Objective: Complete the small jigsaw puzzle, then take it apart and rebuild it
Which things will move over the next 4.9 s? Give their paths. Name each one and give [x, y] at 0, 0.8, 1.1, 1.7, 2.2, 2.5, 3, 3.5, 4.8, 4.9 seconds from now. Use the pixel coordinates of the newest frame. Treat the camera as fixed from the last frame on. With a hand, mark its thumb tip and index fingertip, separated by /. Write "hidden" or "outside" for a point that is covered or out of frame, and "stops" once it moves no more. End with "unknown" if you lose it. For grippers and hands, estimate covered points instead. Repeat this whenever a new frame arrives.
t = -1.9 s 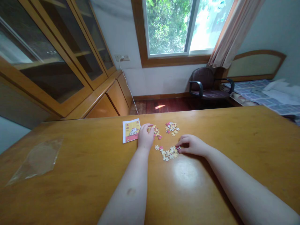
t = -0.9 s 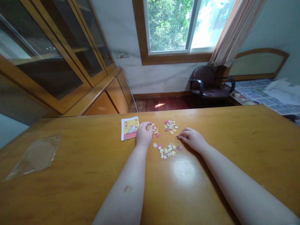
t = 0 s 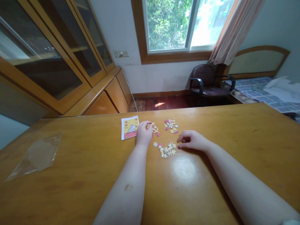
pink patterned puzzle piece: [179, 146] [177, 132] hidden hidden hidden hidden hidden hidden hidden hidden
yellow puzzle piece: [174, 146] [174, 145] [174, 138] hidden hidden hidden hidden hidden hidden hidden
yellow puzzle piece: hidden hidden hidden hidden hidden [172, 147] [169, 139] [162, 138] hidden hidden
left hand: [150, 125]/[152, 124] [151, 125]/[153, 124] [159, 132]/[163, 131] [161, 139]/[169, 138] [158, 132]/[158, 124] [160, 134]/[158, 125] [163, 137]/[169, 137] [158, 135]/[163, 137] [161, 139]/[168, 140] [161, 138]/[167, 140]
right hand: [179, 146]/[178, 143] [176, 146]/[175, 145] [177, 139]/[175, 137] [176, 143]/[171, 143] [176, 145]/[170, 142] [174, 146]/[174, 146] [174, 144]/[170, 143] [176, 144]/[171, 145] [173, 151]/[171, 148] [174, 154]/[172, 151]

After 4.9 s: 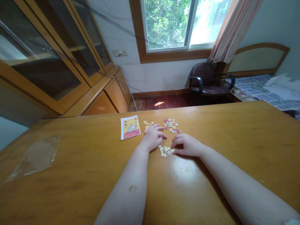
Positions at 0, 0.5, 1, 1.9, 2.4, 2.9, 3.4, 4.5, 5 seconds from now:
left hand: [160, 137]/[167, 139] [161, 137]/[168, 137] [161, 138]/[168, 139] [158, 134]/[164, 132] [157, 134]/[163, 132] [157, 134]/[164, 132] [157, 134]/[163, 132] [160, 134]/[165, 133] [170, 150]/[168, 145]
right hand: [174, 153]/[172, 150] [173, 143]/[169, 139] [172, 149]/[168, 144] [171, 150]/[170, 151] [171, 153]/[166, 150] [171, 152]/[170, 152] [170, 152]/[169, 151] [178, 140]/[177, 140] [172, 147]/[172, 148]

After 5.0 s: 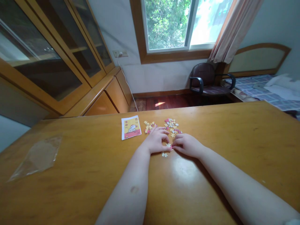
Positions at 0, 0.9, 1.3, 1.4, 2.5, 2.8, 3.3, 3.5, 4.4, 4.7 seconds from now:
pink puzzle piece: hidden hidden hidden hidden [161, 147] [164, 145] [166, 146] stops
left hand: [171, 150]/[169, 145] [169, 146]/[166, 142] [169, 143]/[165, 141] [168, 143]/[165, 141] [160, 132]/[163, 131] stops
right hand: [173, 148]/[173, 148] [172, 146]/[171, 147] [173, 149]/[172, 150] [173, 150]/[172, 150] [169, 173]/[158, 153] [171, 160]/[166, 156] [171, 150]/[170, 149] [170, 151]/[170, 149] [172, 149]/[168, 147] [171, 152]/[170, 152]

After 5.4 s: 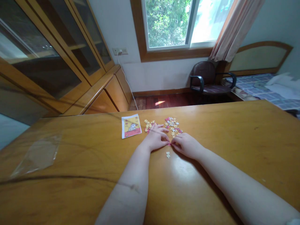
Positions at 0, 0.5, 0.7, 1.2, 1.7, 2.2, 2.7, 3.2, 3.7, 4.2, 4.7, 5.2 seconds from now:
pale yellow puzzle piece: [168, 154] [168, 154] [168, 154] [168, 154] [169, 154] [169, 153] [169, 152] [175, 134] hidden hidden hidden hidden
pink puzzle piece: [170, 144] [167, 140] [167, 140] [163, 137] [163, 137] [163, 137] [163, 137] [163, 137] hidden hidden hidden hidden
left hand: [169, 143]/[169, 143] [166, 139]/[169, 139] [169, 142]/[171, 142] [161, 127]/[162, 127] [154, 123]/[156, 124] [155, 123]/[156, 124] [154, 123]/[155, 124] [159, 128]/[161, 127] [158, 127]/[153, 120] [160, 129]/[154, 121] [158, 128]/[152, 121] [158, 128]/[151, 120]
right hand: [172, 144]/[174, 146] [174, 142]/[177, 145] [172, 146]/[171, 147] [170, 158]/[167, 155] [168, 156]/[163, 145] [164, 163]/[158, 157] [170, 154]/[170, 153] [177, 134]/[180, 135] [171, 136]/[177, 122] [163, 127]/[162, 117] [163, 123]/[161, 117] [163, 126]/[163, 115]

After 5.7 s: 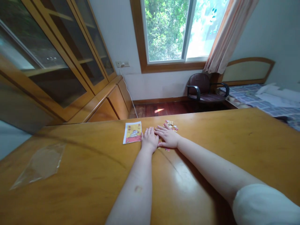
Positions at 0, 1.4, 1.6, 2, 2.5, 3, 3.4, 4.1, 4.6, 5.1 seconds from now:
pink patterned puzzle piece: hidden [182, 169] [182, 169] [182, 169] [182, 169] [190, 171] [194, 175] stops
left hand: [157, 135]/[154, 128] [163, 145]/[165, 141] [163, 145]/[165, 142] [158, 149]/[160, 148] [161, 158]/[164, 157] [154, 162]/[156, 162] [154, 154]/[158, 153] [165, 157]/[167, 157] [168, 162]/[166, 155] [166, 159]/[167, 154]
right hand: [157, 147]/[153, 132] [184, 149]/[182, 149] [183, 150]/[180, 149] [182, 148]/[179, 147] [183, 150]/[182, 150] [191, 170]/[194, 171] [186, 155]/[185, 157] [189, 167]/[188, 168] [179, 163]/[177, 159] [175, 168]/[170, 155]

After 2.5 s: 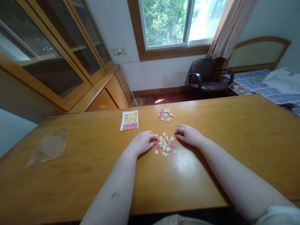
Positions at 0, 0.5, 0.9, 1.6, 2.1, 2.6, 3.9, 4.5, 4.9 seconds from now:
pink patterned puzzle piece: [174, 152] [181, 154] [183, 156] stops
left hand: [155, 142]/[158, 142] [149, 146]/[150, 146] [149, 139]/[153, 138] [159, 142]/[161, 142] [162, 146]/[160, 140] [160, 143]/[161, 139] [159, 144]/[159, 146] [160, 150]/[161, 149] [165, 156]/[167, 157]
right hand: [176, 136]/[176, 136] [182, 153]/[185, 154] [178, 140]/[178, 142] [181, 150]/[180, 151] [171, 146]/[170, 143] [167, 151]/[164, 140] [167, 149]/[166, 135] [169, 150]/[168, 149] [171, 146]/[168, 146]

